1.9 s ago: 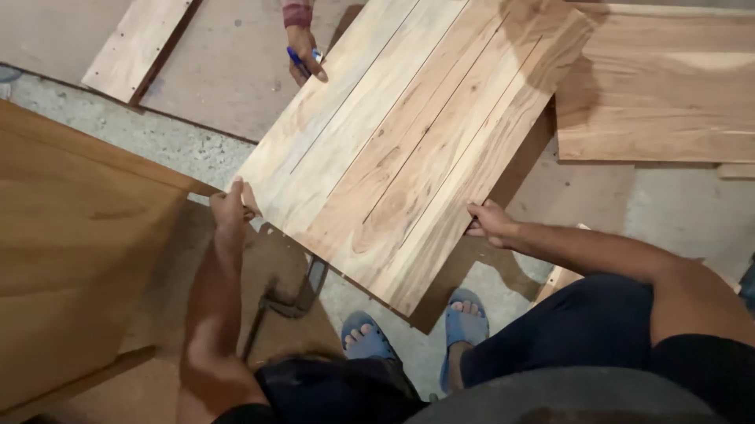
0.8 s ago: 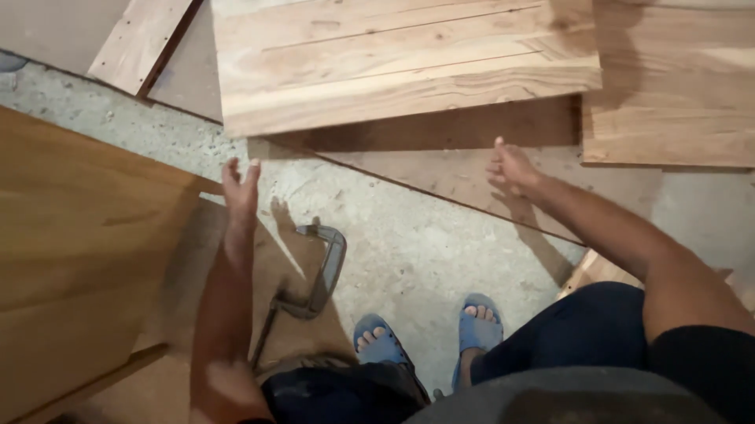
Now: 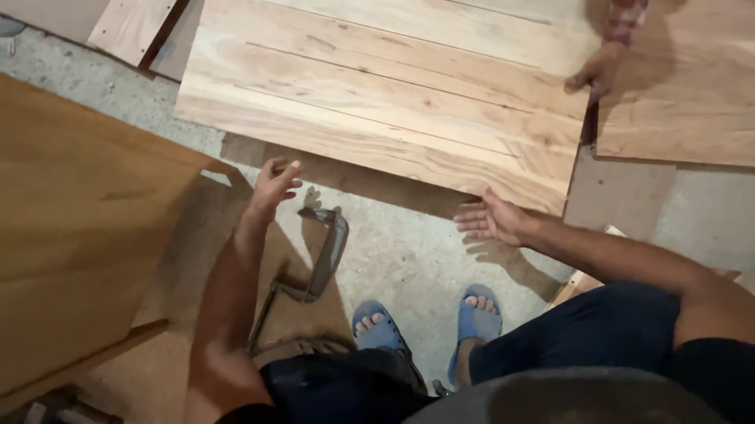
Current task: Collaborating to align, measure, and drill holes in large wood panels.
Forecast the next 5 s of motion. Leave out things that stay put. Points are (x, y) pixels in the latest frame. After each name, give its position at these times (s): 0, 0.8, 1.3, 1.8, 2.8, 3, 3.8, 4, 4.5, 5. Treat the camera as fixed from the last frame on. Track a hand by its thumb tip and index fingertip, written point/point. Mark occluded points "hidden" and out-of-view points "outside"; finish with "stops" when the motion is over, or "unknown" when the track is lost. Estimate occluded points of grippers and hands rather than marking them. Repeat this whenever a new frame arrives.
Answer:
pale wood panel with four grooves: (395, 77) (383, 84) (378, 92) (368, 90) (386, 85) stops
left hand: (296, 164)/(285, 160) (322, 211)/(309, 200) (312, 187)/(300, 184) (281, 157)/(284, 172) (300, 166)/(317, 169) (310, 164)/(322, 163) (312, 165)/(324, 168) (312, 167)/(325, 172) (311, 166)/(321, 168) (312, 166)/(325, 173)
right hand: (484, 187)/(459, 208) (443, 231)/(434, 206) (462, 229)/(442, 198) (454, 234)/(441, 199) (428, 233)/(412, 201) (427, 234)/(411, 203) (451, 211)/(425, 179) stops

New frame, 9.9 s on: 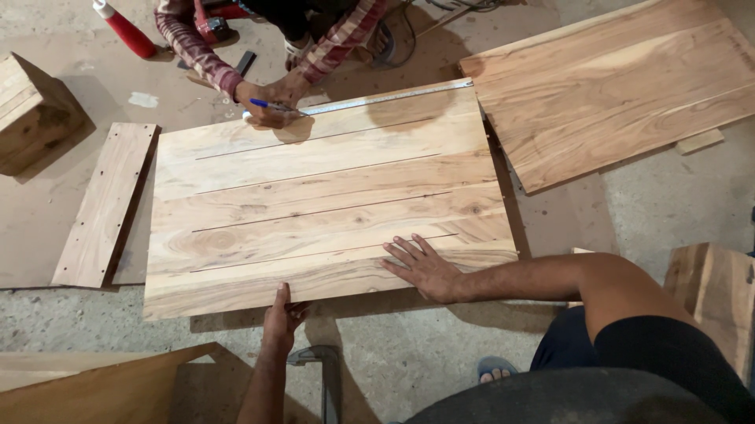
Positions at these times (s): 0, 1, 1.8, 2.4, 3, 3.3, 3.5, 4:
right hand: (418, 282)/(382, 260) (417, 281)/(381, 261) (416, 280)/(381, 260) (418, 280)/(382, 261) (421, 286)/(388, 277) stops

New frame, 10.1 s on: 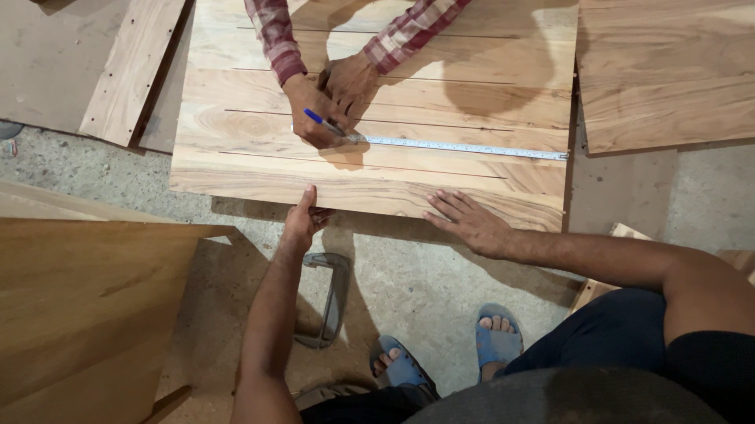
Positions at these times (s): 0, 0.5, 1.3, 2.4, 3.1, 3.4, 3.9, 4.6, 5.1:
pale wood panel with four grooves: (377, 99) (379, 99) (372, 100) (363, 107) (361, 109) (360, 108) (363, 104) (359, 99) (361, 96)
left hand: (309, 187)/(325, 193) (309, 187)/(325, 193) (313, 187)/(327, 194) (317, 188)/(332, 199) (320, 190)/(334, 200) (320, 189)/(334, 200) (324, 185)/(339, 196) stops
right hand: (464, 227)/(425, 213) (463, 226)/(424, 213) (466, 227)/(427, 210) (464, 227)/(427, 211) (468, 228)/(427, 210) (467, 226)/(427, 210) (472, 225)/(430, 206) (471, 221)/(434, 207) (481, 221)/(451, 188)

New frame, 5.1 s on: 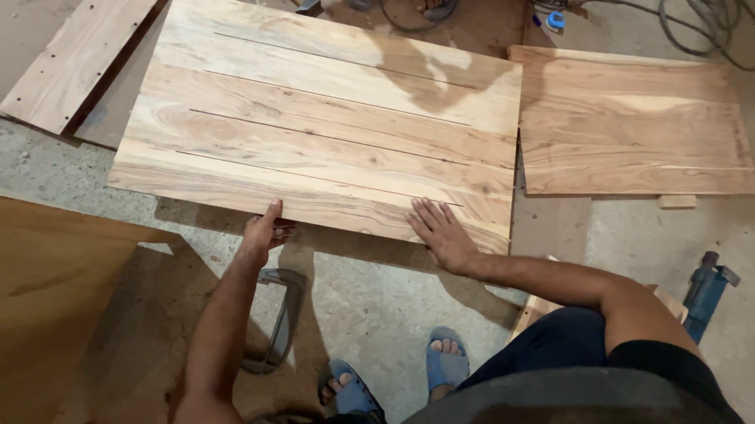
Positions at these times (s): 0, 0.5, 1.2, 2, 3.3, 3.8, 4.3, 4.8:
right hand: (431, 248)/(409, 215) (437, 239)/(411, 208) (447, 241)/(413, 209) (445, 243)/(412, 208) (449, 235)/(413, 208) stops

